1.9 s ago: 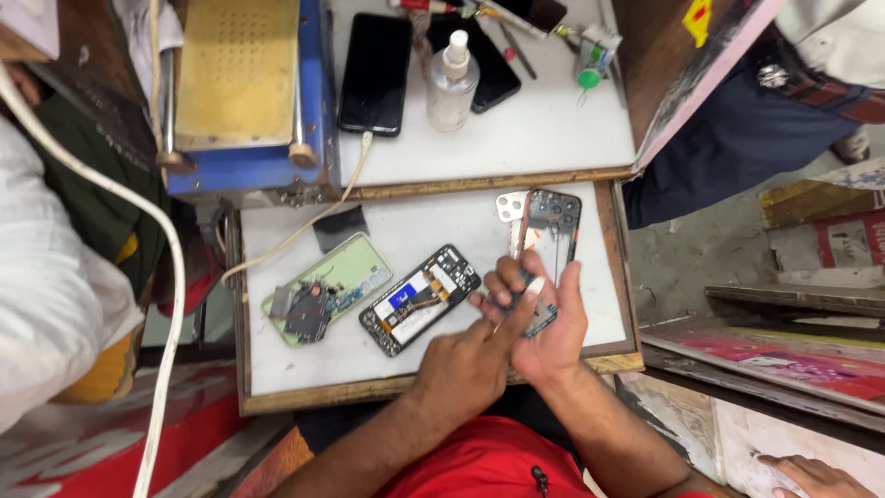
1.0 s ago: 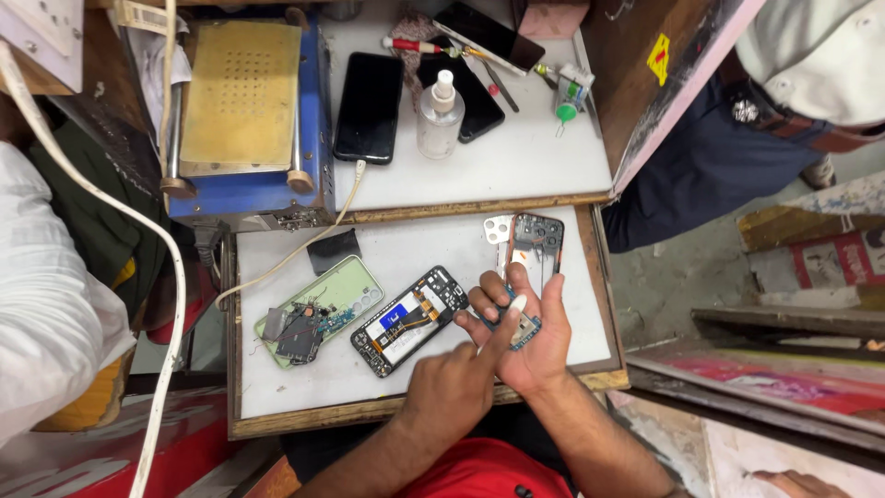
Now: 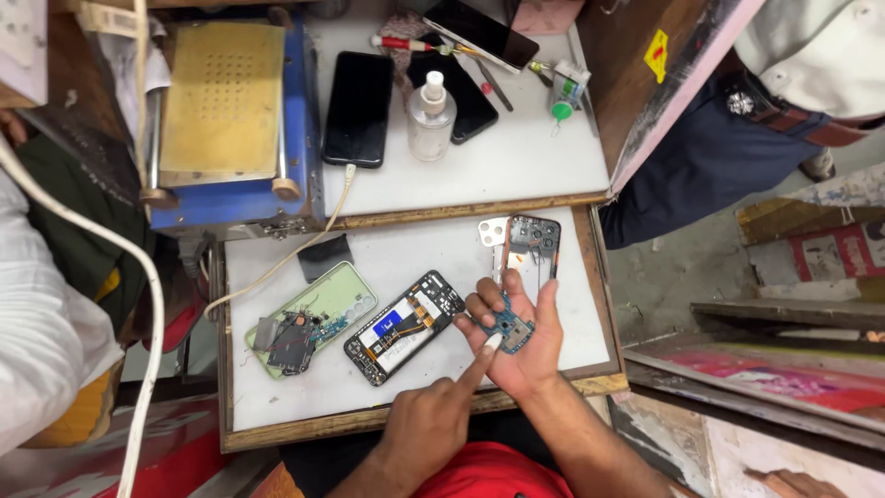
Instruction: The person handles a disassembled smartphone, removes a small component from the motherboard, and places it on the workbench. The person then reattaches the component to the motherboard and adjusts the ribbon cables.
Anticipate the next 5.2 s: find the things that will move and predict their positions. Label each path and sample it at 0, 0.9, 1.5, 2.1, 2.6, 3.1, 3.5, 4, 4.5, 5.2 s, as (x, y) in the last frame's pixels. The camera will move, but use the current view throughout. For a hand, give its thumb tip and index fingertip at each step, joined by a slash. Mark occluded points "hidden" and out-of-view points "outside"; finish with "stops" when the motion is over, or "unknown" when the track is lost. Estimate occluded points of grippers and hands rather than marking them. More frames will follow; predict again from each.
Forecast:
blue phone motherboard: (509, 331) (480, 336) (516, 324) (506, 324) (511, 327) (508, 330) (507, 331) (481, 335) (512, 334) (520, 334)
white toothbrush: (487, 351) (470, 327) (456, 343) (493, 373) (488, 378) (485, 376) (475, 351) (438, 330) (460, 319) (486, 339)
left hand: (466, 396)/(486, 349) (450, 379)/(465, 330) (448, 391)/(447, 341) (474, 405)/(504, 366) (475, 407)/(507, 366) (471, 404)/(502, 363) (461, 390)/(461, 381) (475, 361)/(446, 314) (458, 353)/(450, 306) (461, 382)/(477, 334)
right hand: (556, 278)/(513, 289) (521, 289)/(464, 295) (570, 281)/(517, 275) (558, 276)/(513, 295) (563, 280)/(520, 303) (559, 279)/(519, 306) (548, 284)/(518, 300) (535, 316)/(501, 287) (556, 285)/(527, 315) (555, 287)/(538, 321)

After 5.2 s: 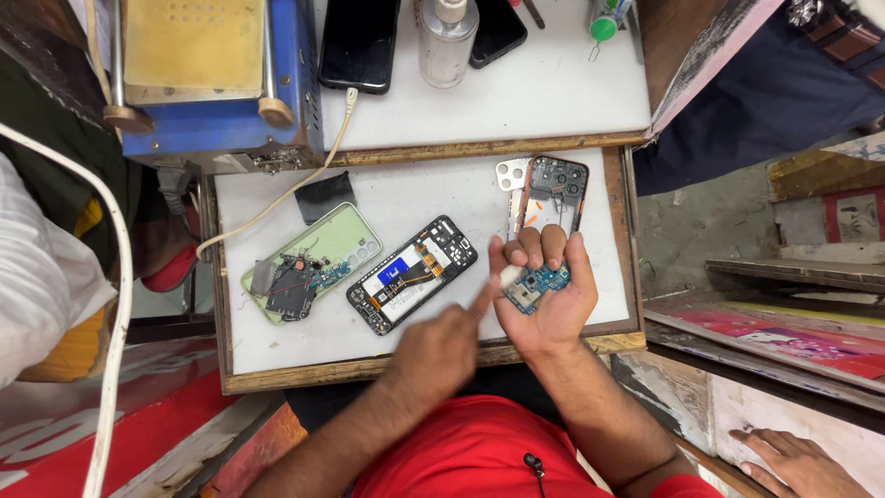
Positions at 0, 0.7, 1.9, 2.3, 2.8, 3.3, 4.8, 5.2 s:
blue phone motherboard: (535, 284) (532, 283) (523, 270) (533, 273) (529, 295) (547, 276) (509, 285) (516, 280)
white toothbrush: (498, 288) (497, 301) (503, 308) (501, 297) (509, 279) (492, 313) (502, 299) (528, 307)
left hand: (469, 331)/(488, 282) (478, 343)/(493, 298) (478, 348)/(501, 302) (474, 343)/(503, 291) (479, 331)/(501, 277) (486, 342)/(481, 287) (475, 341)/(506, 294) (504, 356)/(525, 304)
right hand: (578, 233)/(556, 270) (579, 227)/(556, 265) (552, 237)/(543, 191) (576, 227)/(553, 196) (567, 241)/(534, 212) (587, 225)/(563, 216) (566, 248)/(514, 254) (583, 249)/(520, 248)

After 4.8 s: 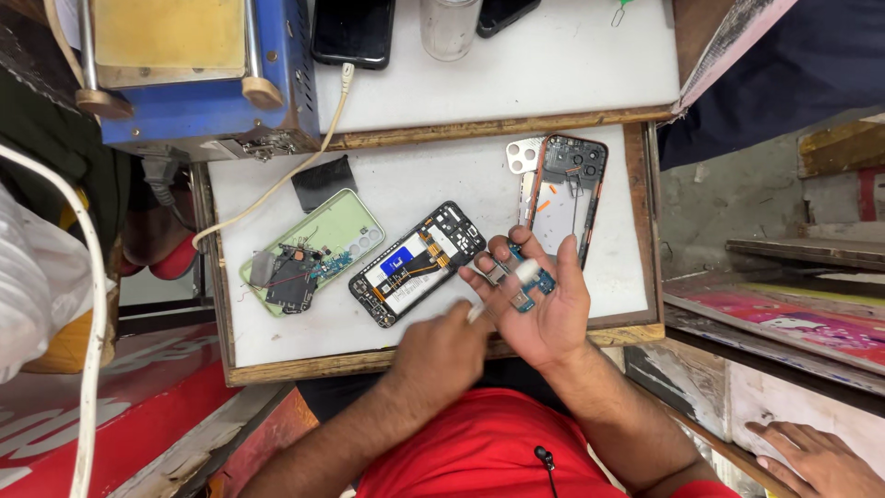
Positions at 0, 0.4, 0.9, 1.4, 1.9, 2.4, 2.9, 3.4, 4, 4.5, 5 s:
blue phone motherboard: (514, 274) (522, 269) (526, 271) (524, 271) (535, 268) (545, 280) (542, 283) (544, 291) (419, 279) (430, 303) (427, 271)
white toothbrush: (507, 288) (534, 296) (535, 295) (529, 288) (546, 302) (513, 272) (510, 277) outside (626, 72) stops
black phone chassis with battery: (416, 263) (416, 263) (416, 263) (416, 263) (416, 263) (416, 263) (416, 263) (416, 263) (416, 263) (432, 262) (441, 252)
left hand: (478, 331)/(512, 283) (508, 347)/(531, 293) (519, 356)/(525, 293) (519, 346)/(520, 285) (527, 366)/(538, 303) (480, 321)/(507, 278) (481, 328)/(504, 282) (556, 117)/(546, 18) (396, 297)/(395, 277) (408, 310)/(410, 296) (401, 288)/(401, 274)
right hand: (576, 234)/(520, 241) (594, 235)/(527, 234) (602, 238)/(529, 235) (600, 255)/(534, 240) (611, 246)/(565, 219) (612, 238)/(549, 232) (604, 241)/(544, 236) (591, 263)/(550, 256) (494, 302)/(484, 259) (473, 294)/(461, 248) (461, 313)/(462, 265)

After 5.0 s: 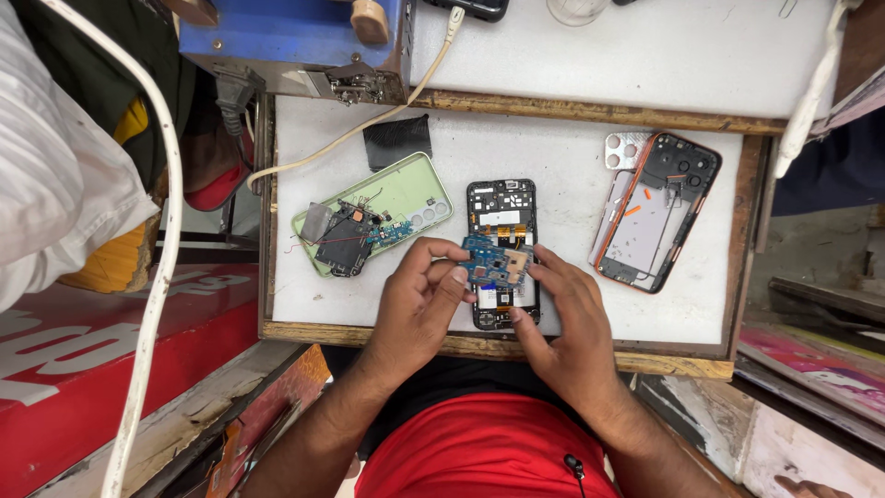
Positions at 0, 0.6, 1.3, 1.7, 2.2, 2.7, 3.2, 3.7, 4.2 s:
blue phone motherboard: (495, 263) (524, 309) (523, 307) (505, 191) (516, 200) (515, 201) (498, 207) (537, 229) (539, 226)
left hand: (463, 274)/(464, 259) (494, 300)/(492, 298) (507, 321)/(510, 279) (484, 185)/(491, 174) (499, 197)/(509, 181) (489, 197)/(500, 183) (436, 257)/(434, 230) (499, 309)/(501, 249) (363, 212)/(359, 189)
right hand: (516, 312)/(534, 265) (561, 303)/(561, 297) (534, 320)/(538, 307) (528, 306)/(530, 289) (506, 317)/(506, 292) (506, 317)/(508, 292) (522, 302)/(526, 277) (542, 304)/(533, 287) (549, 295)/(541, 282)

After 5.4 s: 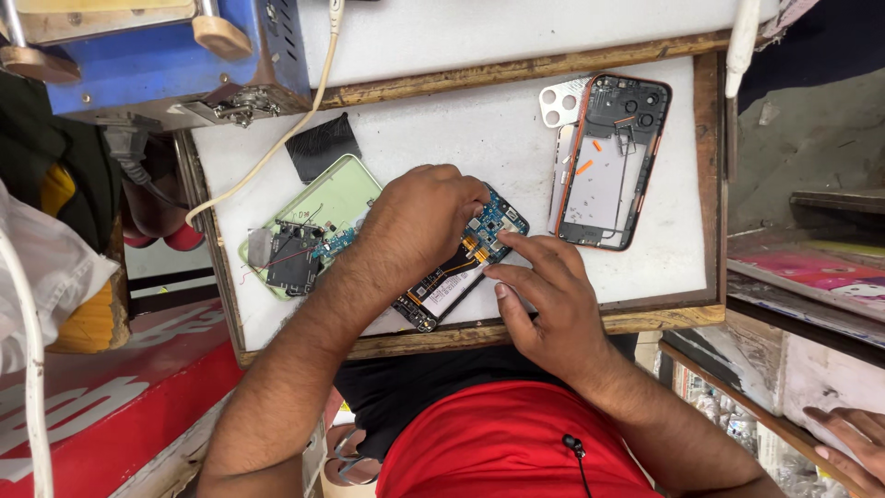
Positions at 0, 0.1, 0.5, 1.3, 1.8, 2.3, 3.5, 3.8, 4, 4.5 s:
small camera module: (478, 210) (477, 210) (469, 211) (474, 219) (456, 221) stops
left hand: (479, 206)/(480, 200) (474, 202)/(481, 180) (468, 203)/(476, 188) (481, 213)/(472, 207) (320, 246)/(308, 222) (304, 233)/(295, 222) (495, 216)/(504, 206) (503, 205)/(510, 192) (506, 204)/(503, 199) (500, 209)/(501, 204)

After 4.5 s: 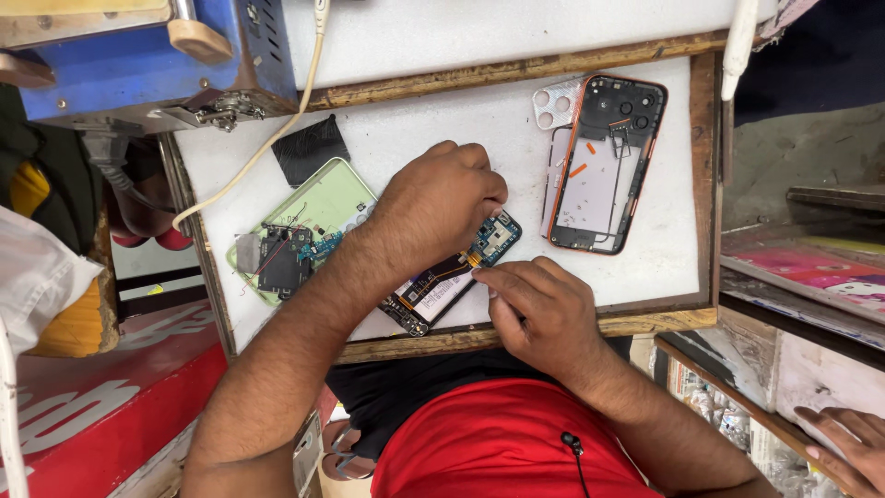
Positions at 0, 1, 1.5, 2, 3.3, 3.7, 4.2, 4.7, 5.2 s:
blue phone motherboard: (494, 235) (469, 231) (466, 225) (466, 225) (475, 227) (482, 225) (473, 228) stops
left hand: (492, 210)/(493, 205) (269, 255)/(257, 237) (300, 272)/(288, 256) (304, 244)/(291, 224) (423, 237)/(436, 216) (439, 229)/(441, 210) (428, 210)/(429, 205) (433, 220)/(429, 211) (445, 227)/(434, 211)
right hand: (499, 291)/(481, 274) (482, 289)/(474, 245) (483, 288)/(470, 253) (491, 284)/(476, 259) (494, 282)/(468, 238) (491, 282)/(465, 236) stops

